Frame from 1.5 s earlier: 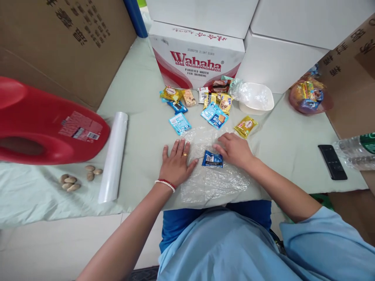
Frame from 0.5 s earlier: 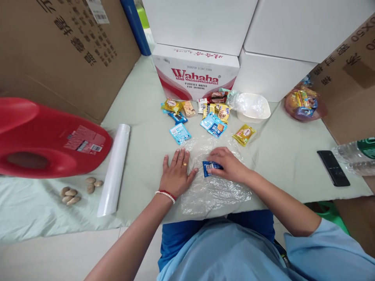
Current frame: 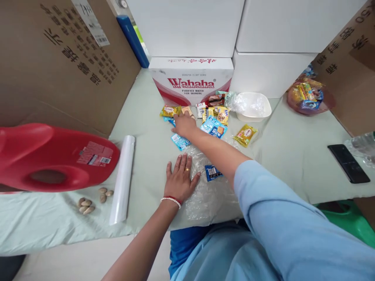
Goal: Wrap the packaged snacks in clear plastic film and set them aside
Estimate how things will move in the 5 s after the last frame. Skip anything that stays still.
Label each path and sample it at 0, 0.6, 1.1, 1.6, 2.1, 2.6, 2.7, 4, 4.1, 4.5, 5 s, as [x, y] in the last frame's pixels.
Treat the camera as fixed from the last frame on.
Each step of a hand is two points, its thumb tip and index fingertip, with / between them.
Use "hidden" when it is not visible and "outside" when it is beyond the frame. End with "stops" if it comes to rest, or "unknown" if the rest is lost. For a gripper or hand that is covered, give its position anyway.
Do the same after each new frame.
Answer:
dark blue snack packet: [172, 121] [257, 154] [269, 156] [213, 171] [211, 172] [214, 171] [214, 169] [218, 168] stops
clear plastic film sheet: [208, 183] [208, 183] [208, 183] [208, 183] [208, 183] [208, 183] [208, 183] [218, 180] [217, 180] [216, 170] [214, 161]
right hand: [173, 127]/[176, 117] [257, 145]/[257, 148] [267, 158]/[266, 150] [217, 177]/[207, 167] [213, 182]/[205, 165] [220, 173]/[212, 161] [219, 173]/[213, 162] [249, 207]/[241, 198] [249, 201]/[243, 200] [244, 167]/[243, 169] [230, 142]/[228, 140]

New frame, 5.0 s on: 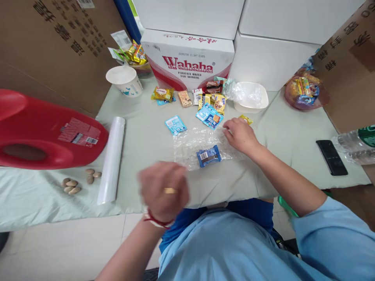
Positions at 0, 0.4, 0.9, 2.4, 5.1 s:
dark blue snack packet: [209, 158] [211, 154] [203, 152] [209, 157] hidden
left hand: [180, 173]/[190, 165] [212, 162]/[219, 155] [195, 167]/[205, 164] [201, 150]/[206, 149] unknown
right hand: [224, 131]/[222, 130] [202, 136]/[202, 136] [208, 163]/[196, 160] [216, 176]/[208, 179] unknown

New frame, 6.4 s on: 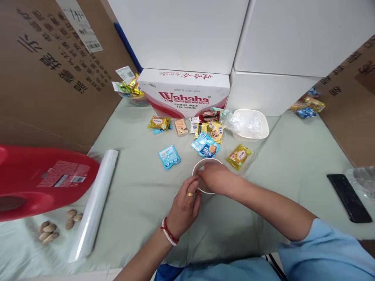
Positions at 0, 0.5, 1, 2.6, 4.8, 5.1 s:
white paper cup: [208, 176] [205, 171] [199, 183] [206, 181] [322, 95] [322, 95]
clear plastic film sheet: [233, 148] [259, 119] hidden [245, 124] [249, 122] [249, 122]
left hand: [197, 192]/[202, 182] [201, 190]/[205, 188] [190, 203]/[197, 201] [198, 200]/[205, 199] unknown
right hand: [203, 182]/[199, 176] [267, 118]/[265, 110] unknown

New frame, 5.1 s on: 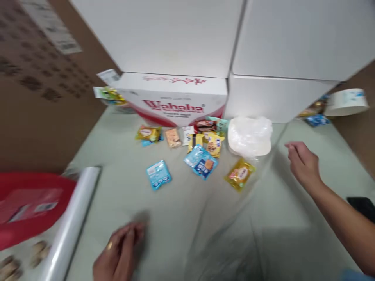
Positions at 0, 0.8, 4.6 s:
clear plastic bowl: [122, 103] [114, 111] [315, 120]
left hand: [134, 233]/[138, 227] [128, 118]/[125, 121] [167, 258]/[170, 246]
right hand: [286, 146]/[282, 145] [276, 198]/[274, 194] [261, 155]/[257, 145]

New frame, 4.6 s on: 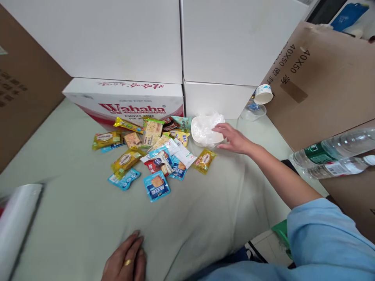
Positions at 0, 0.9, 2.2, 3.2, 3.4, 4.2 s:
clear plastic film sheet: [208, 129] [180, 229] [183, 216] [179, 223] [176, 222] [192, 237]
left hand: [142, 251]/[145, 239] [166, 250]/[168, 233] [139, 243]/[136, 243] [157, 217]/[162, 215] [160, 209]/[157, 219] [148, 239]/[155, 234]
right hand: [218, 141]/[215, 134] [185, 229]/[193, 223] [212, 224]/[213, 218] [177, 210]/[176, 213] [185, 225]/[182, 225] [189, 265]/[177, 257]

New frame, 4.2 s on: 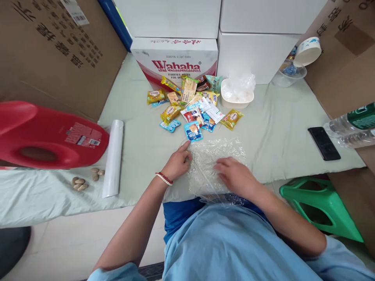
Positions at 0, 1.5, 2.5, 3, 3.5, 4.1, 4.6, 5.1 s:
clear plastic film sheet: [218, 168] [209, 165] stops
long white snack packet: [212, 111] [220, 96] [214, 97] [211, 98] [191, 168] [191, 168] [189, 170] [201, 155]
long white snack packet: [203, 105] [203, 105] [218, 94] [227, 88] [214, 146] [199, 164] [199, 165] [213, 149]
left hand: [187, 163]/[191, 162] [192, 160]/[187, 148] stops
right hand: [217, 178]/[209, 173] [221, 103]/[221, 99] unknown

